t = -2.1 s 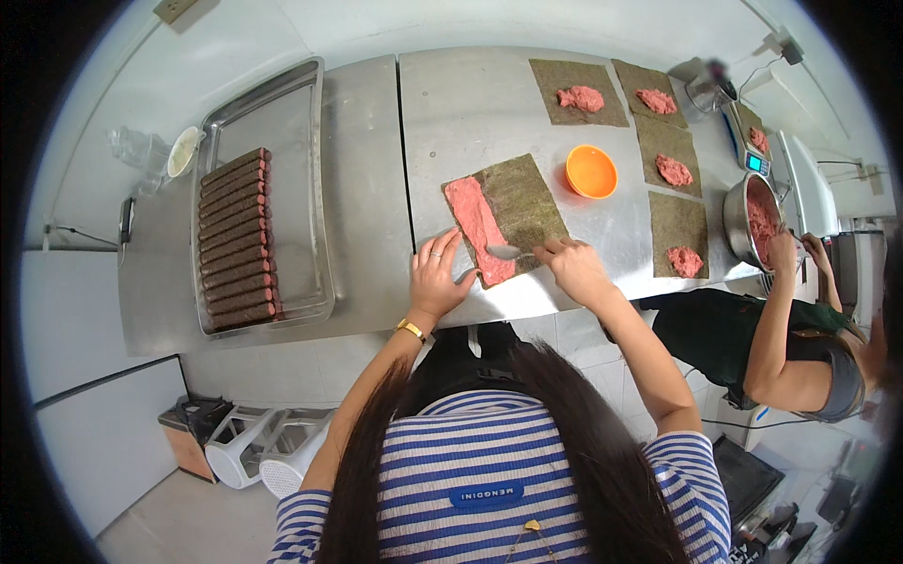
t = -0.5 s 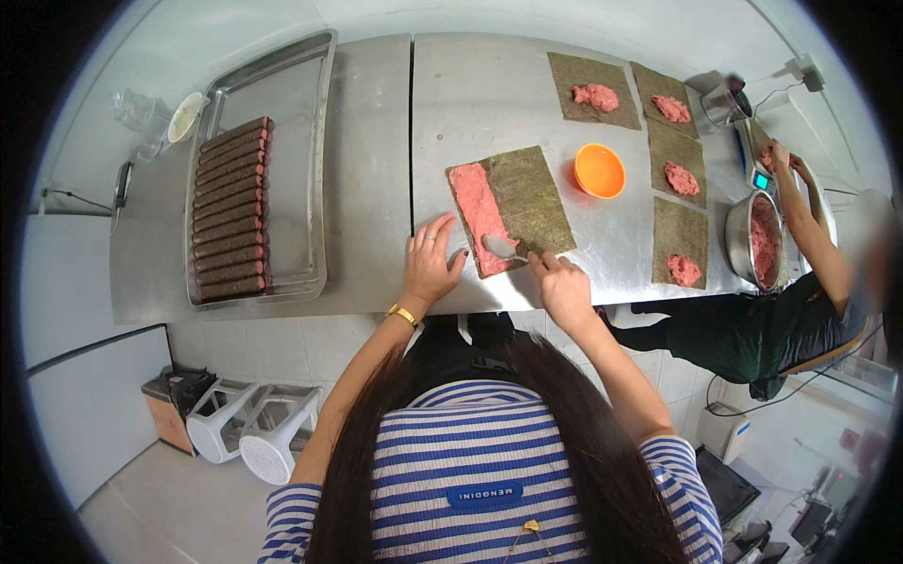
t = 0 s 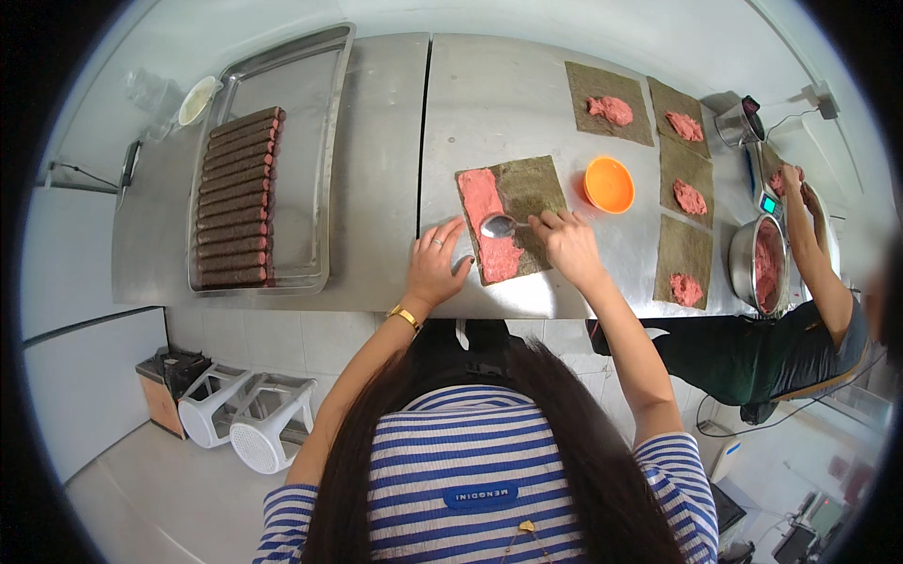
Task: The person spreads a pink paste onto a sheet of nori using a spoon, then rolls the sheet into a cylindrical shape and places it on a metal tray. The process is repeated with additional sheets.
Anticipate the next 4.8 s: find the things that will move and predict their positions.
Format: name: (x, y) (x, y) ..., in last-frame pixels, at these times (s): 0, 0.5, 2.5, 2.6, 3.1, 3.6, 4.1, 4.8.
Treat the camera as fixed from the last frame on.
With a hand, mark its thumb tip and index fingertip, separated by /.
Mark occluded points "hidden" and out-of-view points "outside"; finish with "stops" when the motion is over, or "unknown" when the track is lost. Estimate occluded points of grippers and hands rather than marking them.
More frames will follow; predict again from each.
metal spoon: (514, 226) (511, 162) (511, 191) (512, 192) (526, 252) (532, 280) (521, 281) (508, 266)
right hand: (547, 237)/(533, 219) (542, 182)/(530, 165) (539, 206)/(529, 202) (540, 209)/(529, 205) (551, 267)/(541, 259) (553, 301)/(544, 290) (541, 317)/(539, 297) (535, 296)/(531, 274)

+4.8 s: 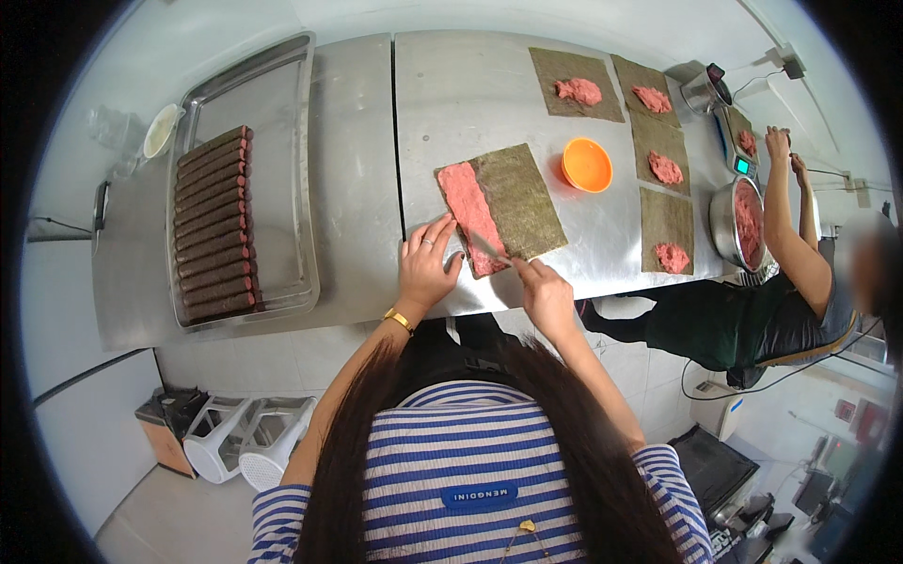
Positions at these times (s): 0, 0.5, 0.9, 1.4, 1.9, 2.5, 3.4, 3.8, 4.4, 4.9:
metal spoon: (497, 257) (495, 213) (493, 233) (492, 205) (485, 192) (464, 169) (492, 184) (508, 221) (528, 280) (510, 243)
left hand: (457, 257)/(453, 222) (457, 257)/(451, 222) (456, 257)/(451, 222) (456, 257)/(449, 223) (456, 258)/(448, 223) (456, 258)/(448, 224) (476, 152)/(473, 146) (478, 158)/(478, 153) (478, 146)/(479, 138) (459, 261)/(438, 230)
right hand: (527, 283)/(520, 261) (523, 246)/(515, 227) (520, 255)/(514, 241) (528, 211)/(515, 200) (522, 186)/(504, 177) (498, 168)/(489, 161) (521, 197)/(509, 191) (531, 237)/(519, 231) (557, 299)/(547, 289) (547, 249)/(532, 237)

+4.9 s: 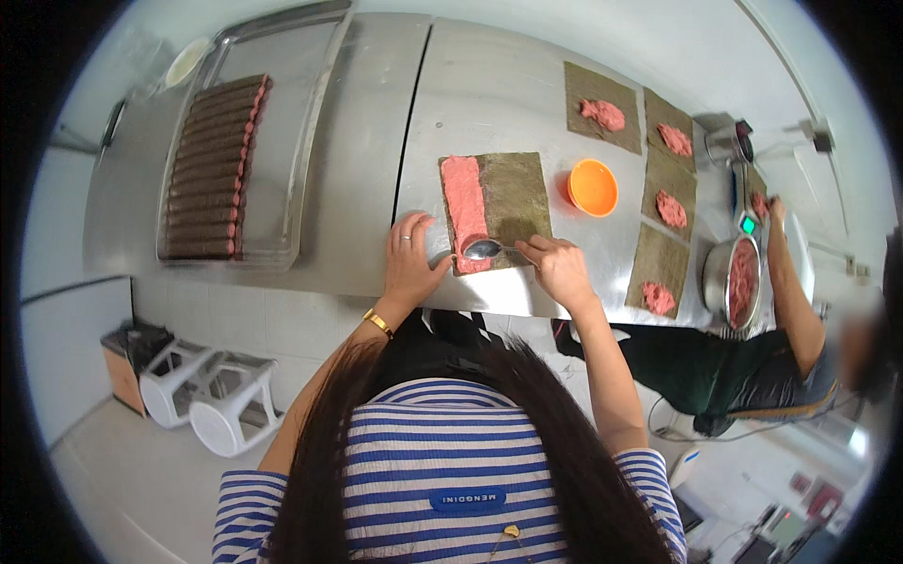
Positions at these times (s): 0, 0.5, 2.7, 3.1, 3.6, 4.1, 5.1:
metal spoon: (499, 248) (482, 195) (471, 151) (484, 147) (479, 146) (470, 145) (505, 166)
right hand: (535, 261)/(523, 247) (520, 195)/(505, 189) (506, 154)/(499, 148) (515, 139)/(510, 141) (509, 133)/(499, 134) (502, 133)/(492, 132) (535, 183)/(522, 174)

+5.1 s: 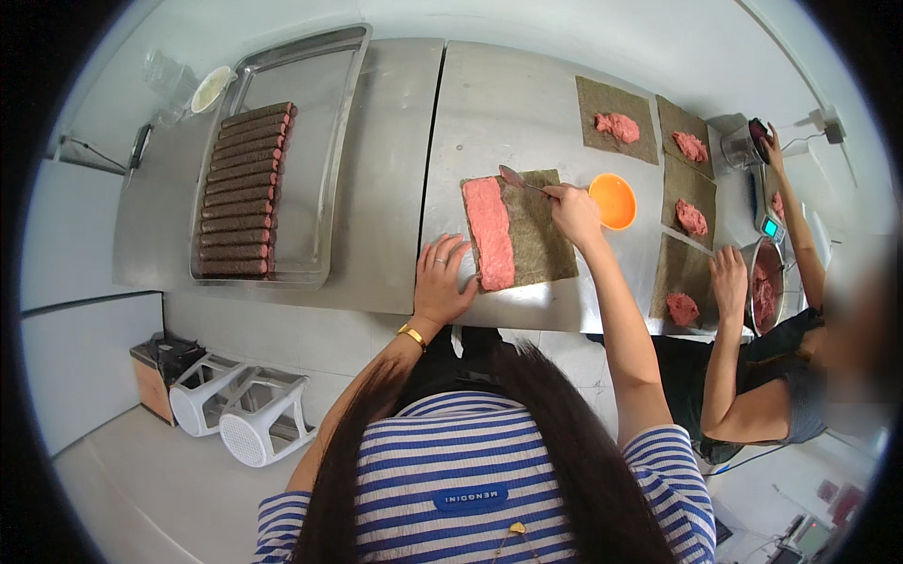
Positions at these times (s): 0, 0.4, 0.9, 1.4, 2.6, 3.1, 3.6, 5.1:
metal spoon: (525, 185) (522, 224) (549, 287) (542, 286) (502, 251) (501, 232) (494, 221) (509, 284)
left hand: (473, 278)/(467, 243) (470, 279)/(466, 244) (443, 208)/(445, 195) (455, 183)/(454, 180) (463, 177)/(464, 179) (458, 179)/(462, 180) (448, 180)/(456, 183) (469, 308)/(478, 289)
right hand: (554, 200)/(542, 191) (550, 243)/(538, 233) (576, 305)/(567, 296) (560, 309)/(553, 292) (518, 289)/(518, 264) (516, 265)/(514, 245) (510, 253)/(509, 236) (544, 299)/(530, 283)

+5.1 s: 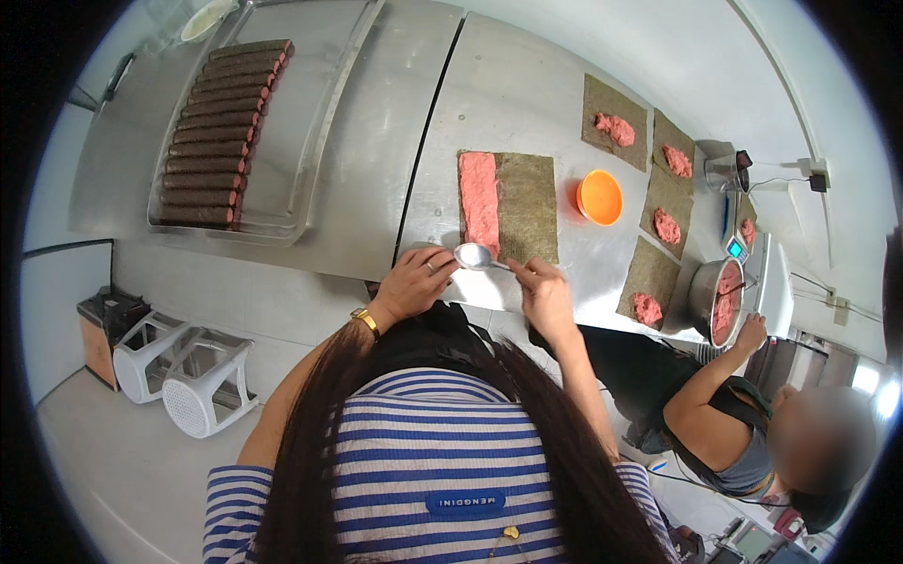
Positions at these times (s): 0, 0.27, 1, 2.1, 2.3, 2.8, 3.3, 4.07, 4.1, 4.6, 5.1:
metal spoon: (490, 262) (504, 238) (505, 156) (494, 274) (499, 264) (499, 256) (494, 197) (501, 197) (501, 193) (492, 177) (498, 147)
right hand: (524, 282)/(512, 264) (541, 251)/(524, 234) (544, 172)/(529, 155) (529, 290)/(515, 272) (530, 290)/(516, 273) (532, 272)/(522, 255) (538, 208)/(518, 189) (541, 206)/(528, 192) (541, 202)/(528, 188) (534, 186)/(513, 169) (528, 166)/(523, 157)

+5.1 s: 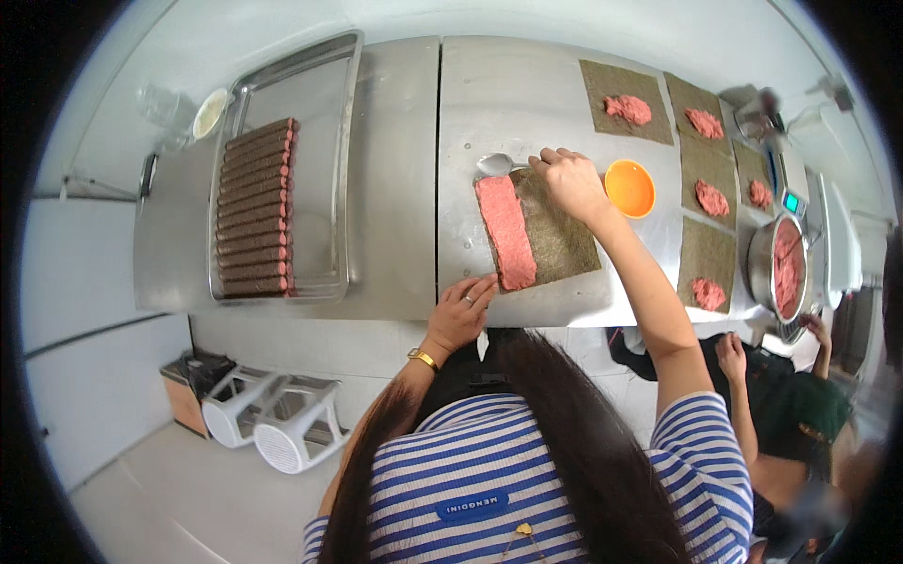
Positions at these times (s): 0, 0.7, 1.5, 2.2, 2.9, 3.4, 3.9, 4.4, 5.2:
metal spoon: (512, 165) (527, 197) (537, 274) (551, 288) (561, 281) (542, 211) (559, 281) (558, 290) (534, 183)
left hand: (479, 309)/(496, 284) (477, 307)/(493, 283) (477, 306)/(493, 282) (477, 307)/(495, 284) (475, 309)/(494, 285) (481, 308)/(497, 285) (480, 309)/(498, 287) (477, 172)/(477, 170) (467, 173)/(473, 170)
right hand: (546, 176)/(539, 167) (563, 216)/(552, 205) (573, 296)/(562, 277) (582, 306)/(579, 294) (596, 293)/(583, 279) (574, 228)/(564, 222) (588, 299)/(578, 289) (574, 310)/(569, 299) (557, 211)/(550, 199)

